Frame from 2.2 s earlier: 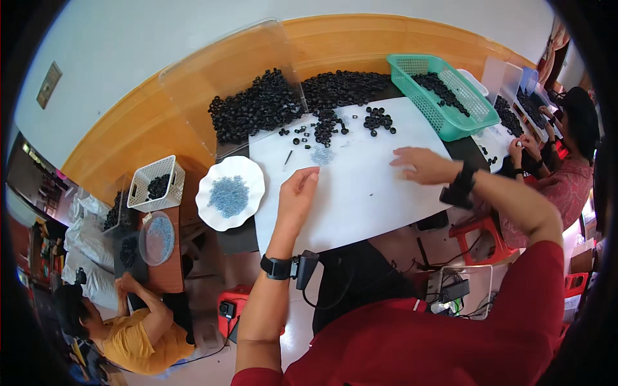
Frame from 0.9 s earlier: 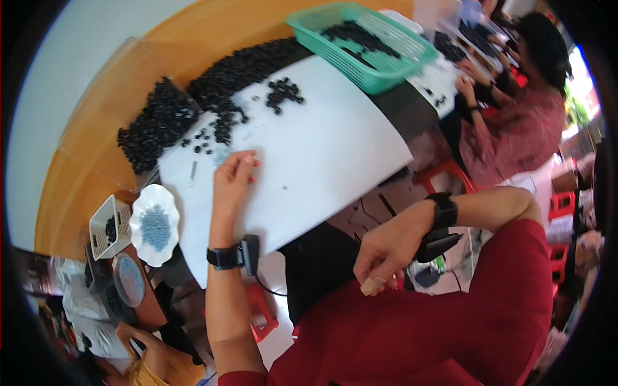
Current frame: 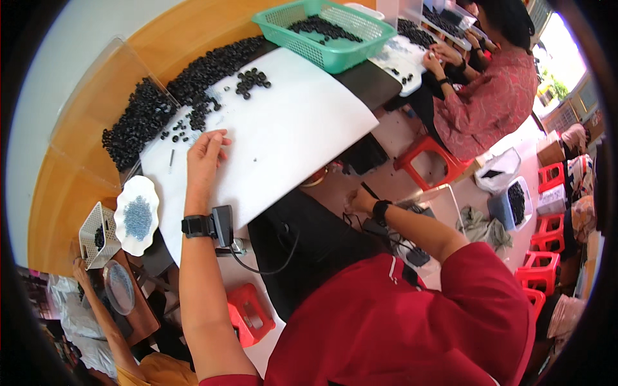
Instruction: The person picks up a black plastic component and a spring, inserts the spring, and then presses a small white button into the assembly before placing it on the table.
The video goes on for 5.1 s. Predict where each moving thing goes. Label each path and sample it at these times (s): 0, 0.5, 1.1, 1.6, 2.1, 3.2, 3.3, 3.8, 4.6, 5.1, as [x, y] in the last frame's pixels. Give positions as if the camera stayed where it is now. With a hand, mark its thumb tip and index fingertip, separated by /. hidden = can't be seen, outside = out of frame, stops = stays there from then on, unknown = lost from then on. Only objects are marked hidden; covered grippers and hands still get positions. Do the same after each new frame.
left hand: [222, 133]/[230, 132] [229, 138]/[235, 137] [230, 148]/[235, 148] [237, 163]/[238, 154] [234, 154]/[236, 148] [237, 167]/[237, 159] [236, 164]/[236, 156] [233, 150]/[237, 148] [190, 117]/[178, 113] [167, 137]/[164, 134]
right hand: [346, 201]/[349, 202] [319, 209]/[313, 205] [296, 205]/[292, 202] [289, 199]/[286, 196] [312, 198]/[310, 196] [311, 196]/[312, 196] [315, 194]/[316, 194] [336, 201]/[338, 200] [303, 12]/[302, 50] [237, 72]/[237, 84]

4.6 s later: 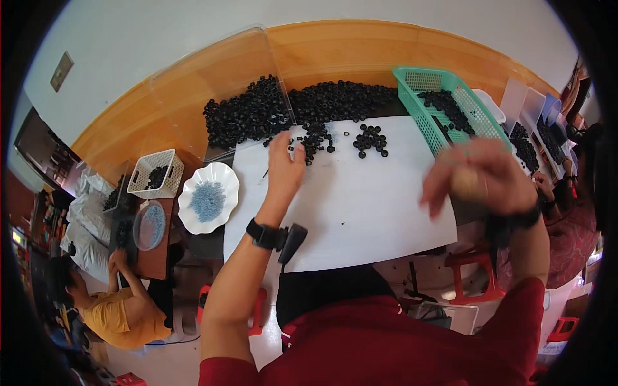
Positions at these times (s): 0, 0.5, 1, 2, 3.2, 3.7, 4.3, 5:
round black plastic cap: [362, 154] [362, 154] [362, 154] [362, 154] hidden [342, 147] [326, 143] [325, 150]
left hand: [298, 145]/[288, 134] [266, 142]/[264, 137] [267, 144]/[272, 136] [276, 159]/[273, 147] [320, 151]/[330, 147] [335, 159]/[337, 150] [324, 153]/[324, 140] [326, 157]/[325, 143]
right hand: [461, 175]/[438, 196] [358, 125]/[353, 135] [374, 119]/[365, 127] [406, 85]/[398, 97] [363, 153]/[361, 151] [351, 149]/[343, 145] [335, 146]/[329, 140] [334, 148]/[330, 149]

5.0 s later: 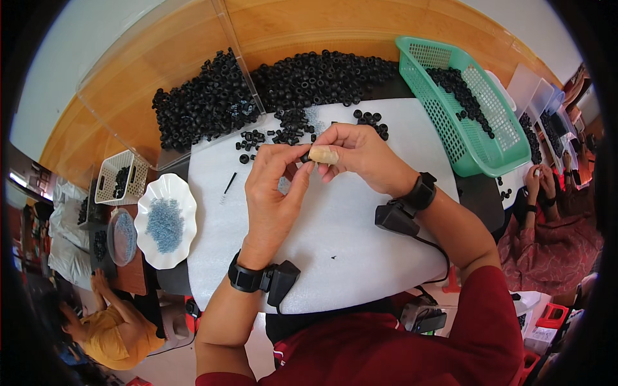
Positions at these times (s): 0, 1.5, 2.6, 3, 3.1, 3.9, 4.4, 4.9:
round black plastic cap: [306, 156] [249, 139] [260, 142] [268, 143] [271, 144] [310, 163] [314, 167] [260, 141]
left hand: [308, 167]/[306, 147] [247, 142]/[249, 132] [259, 143]/[260, 133] [267, 145]/[267, 136] [269, 146]/[269, 136] [309, 168]/[310, 154] [313, 173]/[315, 160] [258, 145]/[263, 135]
right hand: [319, 153]/[313, 154] [357, 113]/[358, 111] [321, 171]/[317, 169] [329, 170]/[323, 167] [329, 171]/[322, 167] [324, 161]/[318, 158] [321, 161]/[321, 156] [334, 120]/[336, 119]

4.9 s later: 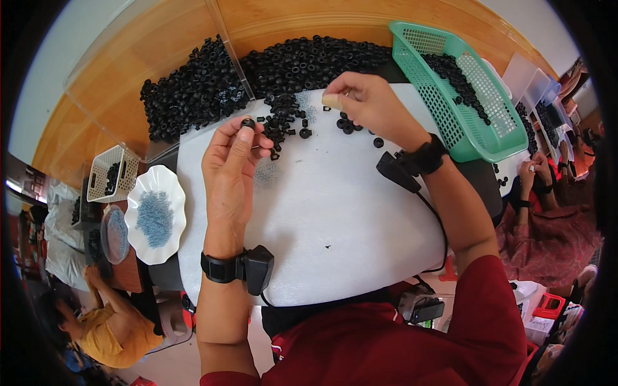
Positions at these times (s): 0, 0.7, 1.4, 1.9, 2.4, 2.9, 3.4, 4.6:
round black plastic cap: [248, 124] [242, 124] [253, 127] [251, 126] [254, 127] [290, 140] stops
black cap with fitted insert: [305, 133] [305, 133] [315, 128] [416, 134] [491, 147] stops
small black cylindrical insert: [326, 108] [326, 108] [326, 108] [326, 108] [316, 112] [303, 118] [288, 124] [298, 125]
left hand: [247, 130]/[252, 121] [240, 129]/[241, 120] [252, 131]/[253, 123] [250, 130]/[250, 122] [251, 130]/[253, 123] [291, 144]/[293, 137] [284, 140]/[287, 131] [287, 141]/[294, 131]
right hand: [326, 103]/[328, 103] [335, 117]/[322, 113] [325, 127]/[319, 121] [451, 36]/[439, 36] [331, 106]/[328, 104] [316, 100]/[309, 94] [294, 123]/[287, 122] [305, 123]/[298, 120]

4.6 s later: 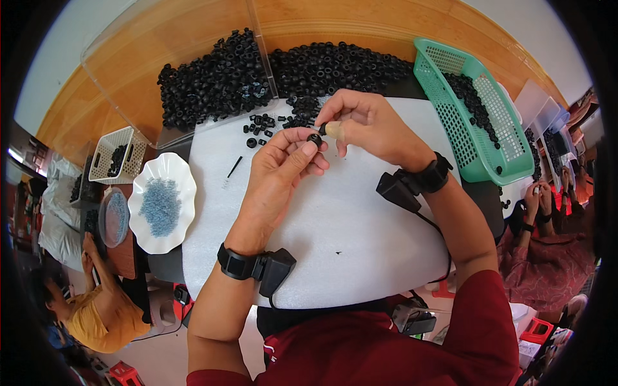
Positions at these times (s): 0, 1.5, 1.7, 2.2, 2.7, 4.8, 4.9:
small black cylindrical insert: [323, 129] [319, 139] [319, 141] [321, 147] [321, 149] hidden hidden
left hand: [310, 144]/[316, 135] [315, 147]/[317, 137] [315, 148]/[317, 138] [318, 154]/[320, 147] [316, 157]/[318, 145] [308, 153]/[310, 136] [308, 153]/[311, 136]
right hand: [330, 128]/[322, 124] [327, 140]/[326, 136] [327, 141]/[327, 140] [330, 147]/[330, 145] [330, 147]/[316, 153] [313, 135]/[309, 153] [312, 134]/[311, 153]

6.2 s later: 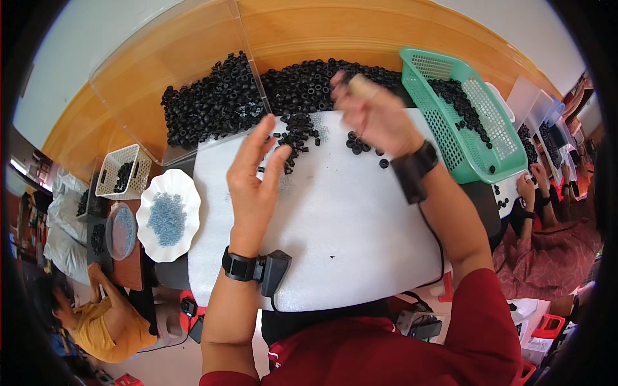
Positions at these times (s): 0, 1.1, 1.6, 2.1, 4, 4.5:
round black plastic cap: hidden [344, 138] [310, 146] [306, 150] [254, 137] [297, 151]
tiny metal spring: hidden hidden hidden hidden [305, 203] [315, 148]
left hand: [288, 150]/[275, 121] [298, 160]/[302, 146] [309, 162]/[307, 141] [305, 160]/[306, 144] [249, 136]/[250, 128] [298, 157]/[298, 144]
right hand: [363, 78]/[339, 83] [349, 142]/[347, 133] [319, 140]/[313, 142] [316, 143]/[315, 153] [319, 199]/[311, 198] [325, 152]/[324, 147]

